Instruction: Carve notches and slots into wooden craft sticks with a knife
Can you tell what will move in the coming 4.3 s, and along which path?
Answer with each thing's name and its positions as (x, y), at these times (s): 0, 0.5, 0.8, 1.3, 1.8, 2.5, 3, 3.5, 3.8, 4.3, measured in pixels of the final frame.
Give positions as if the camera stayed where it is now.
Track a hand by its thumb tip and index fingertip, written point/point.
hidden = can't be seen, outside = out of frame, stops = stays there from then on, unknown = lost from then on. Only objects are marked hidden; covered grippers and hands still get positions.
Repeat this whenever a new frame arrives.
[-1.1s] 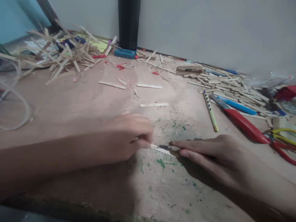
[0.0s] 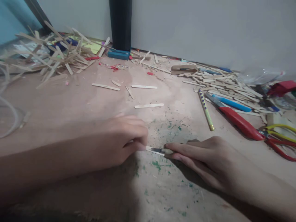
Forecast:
wooden craft stick: (154, 151) (155, 152) (156, 153) (152, 154) (152, 158) (153, 159) stops
small craft knife with pale handle: (167, 152) (170, 150) (172, 150) (173, 156) (170, 159) (168, 158) (167, 157) (168, 159) (171, 159) (164, 158)
left hand: (139, 142)/(137, 153) (144, 154)/(135, 165) (148, 155)/(140, 160) (149, 182)/(161, 146) (147, 186)/(163, 140) (154, 185)/(164, 141) (150, 191)/(163, 142) (154, 190)/(164, 141) (157, 190)/(164, 143) (147, 190)/(163, 142)

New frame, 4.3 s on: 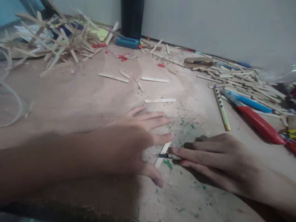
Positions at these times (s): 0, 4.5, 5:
wooden craft stick: (162, 155) (172, 148) (172, 150)
small craft knife with pale handle: (176, 157) hidden (192, 152)
left hand: (154, 187)/(172, 139) (150, 138)/(150, 158) (139, 142)/(145, 162)

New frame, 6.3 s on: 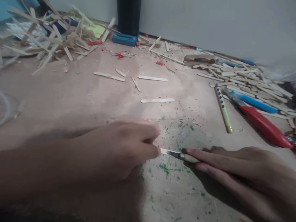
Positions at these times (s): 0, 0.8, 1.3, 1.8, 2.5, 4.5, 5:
wooden craft stick: (168, 153) (169, 152) (168, 152) (168, 153) (168, 153) (166, 149) (162, 152)
small craft knife with pale handle: (189, 158) (194, 156) (185, 154) (187, 154) (187, 155) (183, 158) (181, 158)
left hand: (142, 145)/(143, 162) (135, 145)/(139, 164) (137, 144)/(142, 163) unknown
right hand: (197, 163)/(172, 158) (201, 162)/(182, 158) (198, 157)/(172, 153) (197, 155)/(170, 151) (198, 158)/(172, 153) (197, 163)/(175, 152) (194, 163)/(174, 153)

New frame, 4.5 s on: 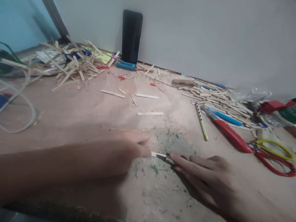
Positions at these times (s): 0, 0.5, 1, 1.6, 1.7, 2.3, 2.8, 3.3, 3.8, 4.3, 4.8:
left hand: (132, 153)/(135, 161) (131, 171)/(134, 184) (152, 174)/(164, 146) (155, 177)/(164, 147) (154, 178)/(164, 147) (153, 178)/(164, 146) (153, 178)/(163, 146) (148, 181)/(164, 147) (154, 180)/(164, 147) (152, 181)/(164, 146) (147, 183)/(165, 145)
right hand: (181, 164)/(166, 157) (178, 163)/(164, 157) (178, 167)/(161, 157) (180, 164)/(165, 159) (179, 165)/(165, 159) (179, 164)/(167, 158) (178, 165)/(167, 157) (179, 166)/(166, 160) (178, 165)/(166, 159) (173, 167)/(162, 160) (179, 163)/(167, 159)

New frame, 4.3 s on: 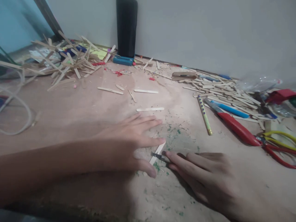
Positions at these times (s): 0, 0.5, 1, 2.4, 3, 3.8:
wooden craft stick: (157, 154) (158, 156) (157, 155) (155, 155) (156, 156) (162, 159)
small craft knife with pale handle: (168, 160) (173, 160) (172, 161) (169, 161) (171, 162) (179, 159)
left hand: (154, 178)/(165, 142) (149, 180)/(166, 141) (156, 177)/(166, 141) (161, 184)/(157, 141) (163, 186)/(158, 141) (142, 143)/(146, 153)
right hand: (175, 164)/(163, 157) (181, 160)/(169, 156) (178, 164)/(168, 156) (175, 163)/(166, 156) (178, 162)/(168, 157) (188, 158)/(174, 155)

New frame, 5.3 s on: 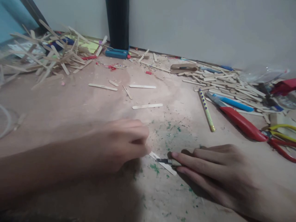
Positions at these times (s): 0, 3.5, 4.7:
left hand: (141, 144)/(134, 157) (140, 147)/(141, 164) (134, 148)/(140, 166)
right hand: (181, 164)/(168, 161) (188, 163)/(168, 157) unknown

